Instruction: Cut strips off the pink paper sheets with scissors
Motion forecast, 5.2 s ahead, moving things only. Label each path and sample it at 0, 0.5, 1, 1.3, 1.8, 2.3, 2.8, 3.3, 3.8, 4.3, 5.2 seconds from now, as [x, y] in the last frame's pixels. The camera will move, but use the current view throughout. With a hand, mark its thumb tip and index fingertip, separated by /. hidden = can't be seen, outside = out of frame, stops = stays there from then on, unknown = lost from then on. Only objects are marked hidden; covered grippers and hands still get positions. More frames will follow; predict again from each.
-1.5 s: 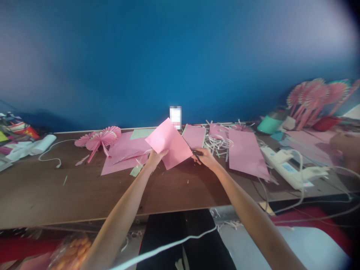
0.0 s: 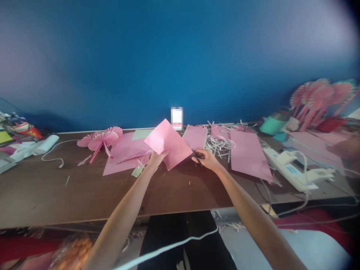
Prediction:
pink paper sheet: [168, 144] [169, 144] [168, 144] [168, 144] [168, 144] [168, 144] [168, 144] [168, 144] [169, 144] [169, 144] [174, 149]
right hand: [193, 159]/[194, 157] [193, 159]/[195, 159] [193, 159]/[193, 158] [194, 158]/[194, 155] [193, 159]/[196, 159] [194, 159]/[195, 160] [193, 159]/[195, 158] [191, 157]/[190, 155] [191, 157]/[190, 154] [192, 155]/[191, 154] [195, 156]/[192, 150]

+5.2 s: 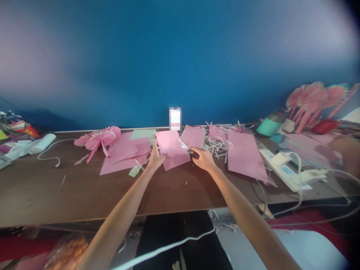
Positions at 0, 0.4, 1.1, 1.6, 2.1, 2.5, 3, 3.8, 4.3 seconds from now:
black-handled scissors: [188, 150] [185, 155] [185, 153] [189, 151] [190, 151] [192, 148] [198, 144] [195, 148] [196, 147]
left hand: [166, 153]/[161, 140] [174, 154]/[174, 150] [145, 143]/[148, 147] [159, 147]/[158, 150] [163, 151]/[161, 155] [165, 153]/[162, 156] [166, 153]/[164, 152] [168, 150]/[166, 151] [167, 147]/[166, 145]
right hand: [192, 156]/[189, 150] [190, 160]/[183, 154] [192, 157]/[186, 150] [194, 156]/[188, 148] [195, 156]/[189, 148] [197, 154]/[192, 146] [196, 150]/[196, 144] [192, 155]/[192, 148] [193, 155]/[194, 148]

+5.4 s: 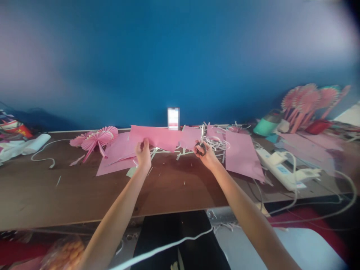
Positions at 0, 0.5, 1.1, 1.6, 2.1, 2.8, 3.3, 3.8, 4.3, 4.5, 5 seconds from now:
pink paper sheet: [155, 139] [173, 141] [183, 155] [182, 161] [184, 187] [185, 175] stops
black-handled scissors: [202, 142] [201, 144] [202, 143] [199, 143] [186, 155] [198, 143] [197, 145] stops
thin white strip: hidden hidden hidden hidden hidden hidden hidden hidden [166, 147] [177, 150] [196, 148]
left hand: [148, 140]/[150, 143] [160, 144]/[161, 146] [168, 151]/[169, 153] [152, 142]/[165, 148] [173, 156]/[178, 156] [171, 158]/[172, 159] [156, 153]/[152, 152] [154, 149]/[154, 151] [166, 150]/[167, 151] [173, 154]/[173, 155] [168, 151]/[169, 152]
right hand: [198, 147]/[197, 143] [198, 146]/[197, 144] [197, 148]/[197, 144] [195, 152]/[195, 146] [190, 166]/[187, 161] [196, 149]/[197, 143] [200, 149]/[199, 145] [200, 150]/[198, 151] [189, 154]/[186, 144] [185, 157]/[181, 146] [192, 148]/[193, 151]

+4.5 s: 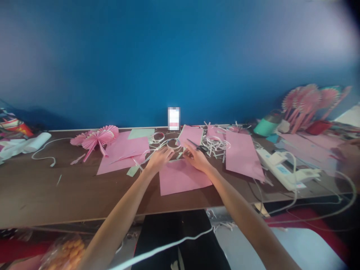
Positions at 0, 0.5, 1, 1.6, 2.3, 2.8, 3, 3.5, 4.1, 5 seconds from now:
thin white strip: [178, 149] [197, 147] [193, 150] [192, 152] [192, 152] [192, 152] [193, 153] [193, 152] [200, 152] [195, 152]
left hand: [173, 153]/[174, 155] [169, 150]/[169, 152] [178, 152]/[180, 149] [181, 156]/[181, 154] [182, 157]/[180, 156] [183, 157]/[182, 155] [183, 157]/[182, 155] [184, 154]/[183, 153] [185, 153]/[185, 151] [182, 162]/[179, 159]
right hand: [186, 156]/[182, 145] [192, 148]/[193, 150] [194, 150]/[200, 150] [194, 151]/[196, 149] [195, 154]/[195, 152] [197, 154]/[196, 152] [197, 154]/[196, 151] [198, 152]/[198, 150] [189, 152]/[190, 151] [182, 154]/[186, 154]

